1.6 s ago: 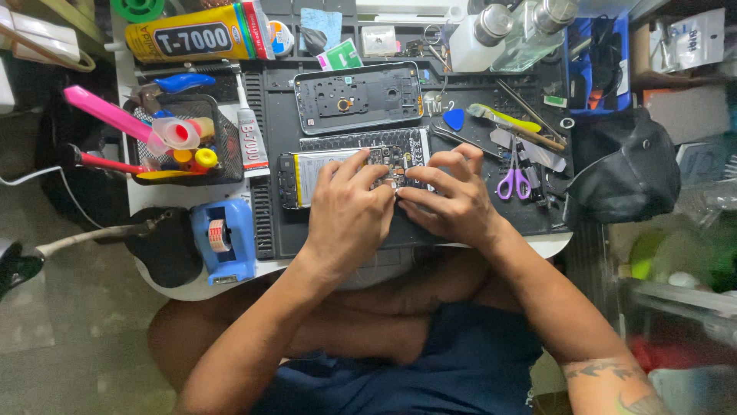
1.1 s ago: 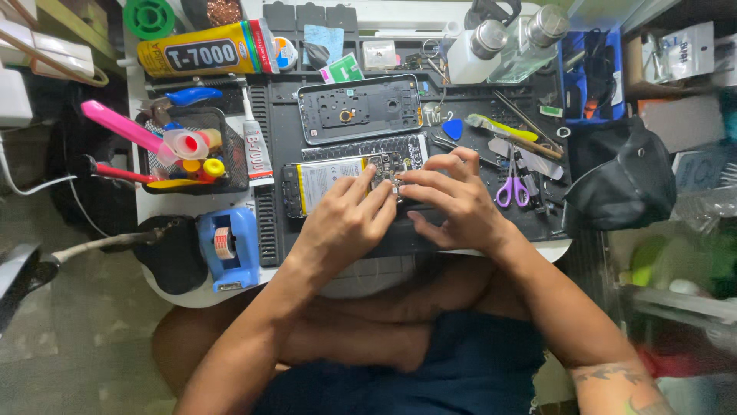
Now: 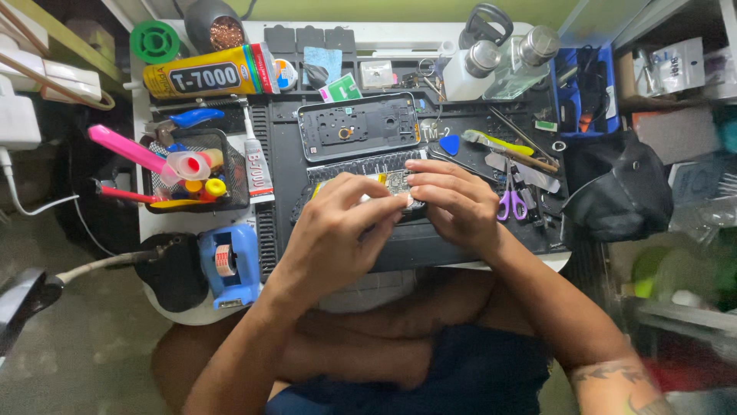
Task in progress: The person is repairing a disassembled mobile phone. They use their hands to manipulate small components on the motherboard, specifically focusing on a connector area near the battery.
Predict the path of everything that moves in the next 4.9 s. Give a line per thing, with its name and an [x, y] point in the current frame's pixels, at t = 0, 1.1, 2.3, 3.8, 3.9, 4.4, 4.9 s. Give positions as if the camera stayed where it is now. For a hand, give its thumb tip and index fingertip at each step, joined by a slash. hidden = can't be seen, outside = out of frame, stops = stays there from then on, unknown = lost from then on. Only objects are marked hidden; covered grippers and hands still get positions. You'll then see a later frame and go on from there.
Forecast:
left hand: [396, 212]/[406, 202] [389, 198]/[403, 195] [394, 206]/[402, 206] [398, 202]/[387, 202] [400, 207]/[388, 199] [396, 209]/[388, 204] [387, 217]/[401, 193]
right hand: [419, 190]/[408, 195] [412, 187]/[409, 198] [405, 199]/[406, 207] [408, 206]/[410, 203] stops

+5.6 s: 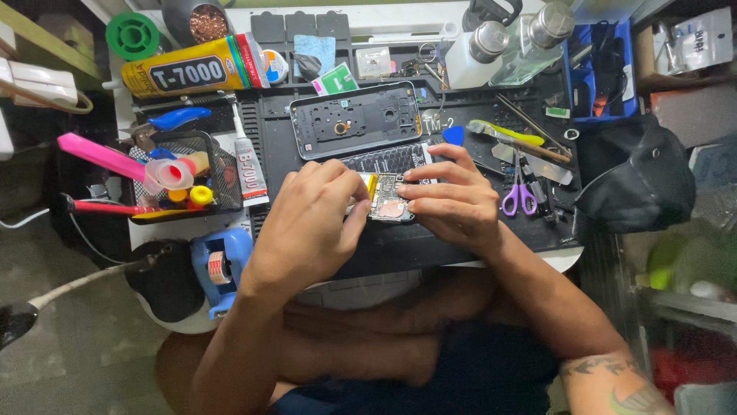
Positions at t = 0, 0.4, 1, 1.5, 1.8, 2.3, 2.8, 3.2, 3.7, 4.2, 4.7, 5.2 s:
left hand: [366, 202]/[361, 204] [382, 213]/[384, 207] [383, 213]/[391, 211] [387, 209]/[396, 220] [390, 209]/[398, 218] [395, 214]/[388, 207] [403, 210]/[393, 204] [407, 211]/[388, 204] [322, 230]/[323, 190] [319, 220]/[316, 200] [323, 218]/[314, 217] [322, 215]/[321, 188]

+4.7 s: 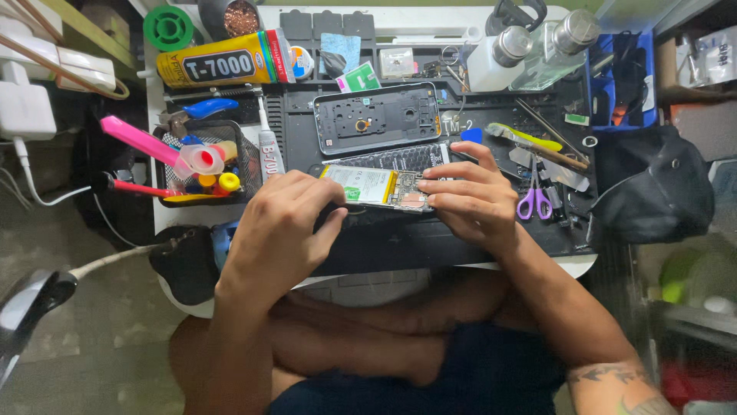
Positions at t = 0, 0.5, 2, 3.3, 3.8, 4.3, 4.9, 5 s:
left hand: [344, 211]/[336, 208] [343, 207]/[344, 181] [359, 196]/[365, 202] [395, 194]/[400, 190] [401, 195]/[409, 187] [358, 205]/[352, 191] [375, 199]/[386, 201] [386, 199]/[394, 202]
right hand: [426, 201]/[428, 202] [425, 195]/[432, 198] [430, 190]/[433, 193] stops

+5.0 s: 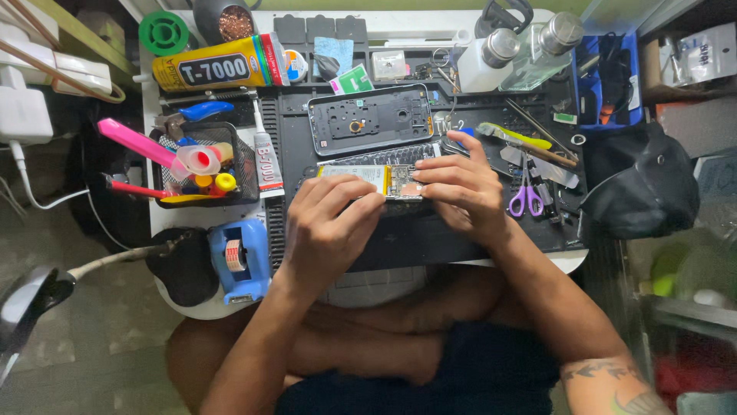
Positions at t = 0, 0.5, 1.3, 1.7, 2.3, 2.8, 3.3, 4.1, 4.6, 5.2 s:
left hand: [379, 197]/[386, 199] [394, 200]/[402, 200] [399, 201]/[400, 198] [401, 203]/[402, 200] [402, 203]/[402, 202] [398, 206]/[410, 200] [401, 208]/[408, 203] stops
right hand: [422, 185]/[416, 195] [425, 184]/[426, 195] [423, 191]/[422, 197] [423, 190]/[421, 195] [424, 195]/[418, 201] [422, 197]/[419, 201] [421, 196]/[420, 205] [419, 204]/[418, 210] stops

